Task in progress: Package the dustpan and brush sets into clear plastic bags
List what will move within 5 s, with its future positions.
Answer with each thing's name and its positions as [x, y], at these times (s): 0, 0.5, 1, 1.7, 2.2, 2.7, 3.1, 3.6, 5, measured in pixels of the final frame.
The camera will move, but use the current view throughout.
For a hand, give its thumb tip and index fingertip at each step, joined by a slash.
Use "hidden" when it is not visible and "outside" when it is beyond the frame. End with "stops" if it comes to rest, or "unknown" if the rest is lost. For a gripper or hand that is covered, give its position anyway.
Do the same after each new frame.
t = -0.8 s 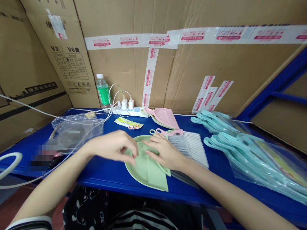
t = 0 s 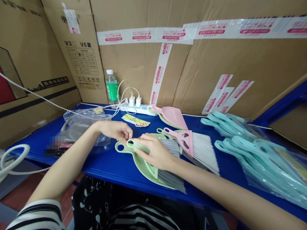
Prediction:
green dustpan: [150, 164] [149, 163] [149, 162] [150, 162] [150, 163] [150, 162] [148, 162] [143, 154] [143, 154]
green brush with gray bristles: [157, 164] [150, 162] [150, 160] [150, 160] [150, 160] [150, 161] [148, 160] [143, 152] [145, 155]
yellow label card: [136, 121] [136, 121] [136, 121] [136, 121] [136, 121] [136, 121] [136, 121] [136, 121] [143, 124]
left hand: [129, 147]/[127, 145] [134, 139]/[131, 144] [134, 147]/[130, 147] [141, 149]/[133, 153] [140, 149]/[132, 153] [141, 150]/[132, 151] [139, 150]/[132, 152] [134, 144]/[129, 150] [141, 124]/[145, 127]
right hand: [134, 150]/[130, 146] [131, 144]/[131, 143] [142, 163]/[139, 140] [139, 163]/[139, 139] unknown

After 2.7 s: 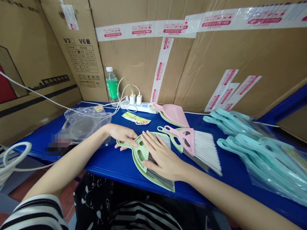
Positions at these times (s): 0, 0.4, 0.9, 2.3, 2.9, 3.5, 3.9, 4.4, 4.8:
green dustpan: [149, 160] [147, 160] [143, 152] stops
green brush with gray bristles: [150, 158] [148, 158] [143, 150] stops
yellow label card: [136, 118] [136, 118] [136, 118] [142, 121] [145, 130] [150, 145] [151, 149] stops
left hand: [140, 148]/[132, 149] [138, 147]/[132, 150] [134, 142]/[129, 148] [141, 122]/[145, 125] [143, 138]/[146, 144] [146, 155]/[149, 163] [152, 167]/[153, 169] [150, 161]/[158, 155] [150, 163]/[158, 157]
right hand: [139, 163]/[139, 137] [140, 163]/[138, 138] [145, 159]/[143, 137] [154, 159]/[152, 138] [158, 142]/[152, 133] [158, 143]/[150, 134] [157, 144]/[151, 137] [156, 146]/[152, 137] [163, 141]/[154, 137]

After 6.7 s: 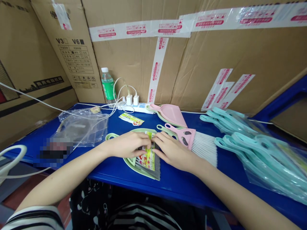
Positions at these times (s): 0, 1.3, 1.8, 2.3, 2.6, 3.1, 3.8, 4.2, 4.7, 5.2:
green dustpan: [139, 155] [139, 155] [139, 155] [139, 155] [138, 153] [137, 153] [133, 151] stops
green brush with gray bristles: [140, 155] [140, 155] [140, 155] [140, 155] [140, 155] [140, 155] [134, 148] stops
left hand: [147, 153]/[148, 154] [145, 146]/[147, 150] [145, 146]/[147, 149] [142, 139]/[143, 141] [136, 132]/[135, 133] [130, 133]/[135, 131] [126, 132]/[132, 131] stops
right hand: [153, 148]/[151, 147] [153, 147]/[151, 145] [154, 147]/[151, 145] [154, 148]/[149, 145] [153, 150]/[150, 144] [153, 148]/[149, 143] [150, 153]/[147, 144] stops

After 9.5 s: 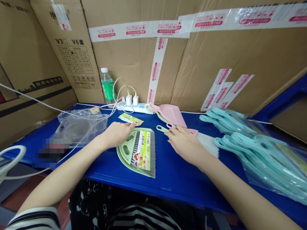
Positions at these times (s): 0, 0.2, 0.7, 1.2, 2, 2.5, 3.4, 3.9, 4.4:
green dustpan: [133, 152] [133, 152] [141, 159] stops
green brush with gray bristles: [134, 149] [134, 149] [144, 155] stops
yellow label card: [143, 151] [143, 151] [153, 159] stops
clear plastic bag: [81, 128] [81, 128] [81, 128] [81, 128] [78, 128] [81, 128] [96, 133] [100, 134] [85, 133]
left hand: [125, 132]/[131, 129] [126, 133]/[131, 129] [135, 136]/[141, 132] [108, 121]/[109, 119] [104, 124]/[104, 120] [104, 126]/[105, 122] [115, 125]/[121, 122] [119, 125]/[125, 125] [107, 126]/[110, 125]
right hand: [170, 138]/[165, 137] [173, 139]/[165, 138] [154, 146]/[151, 139] stops

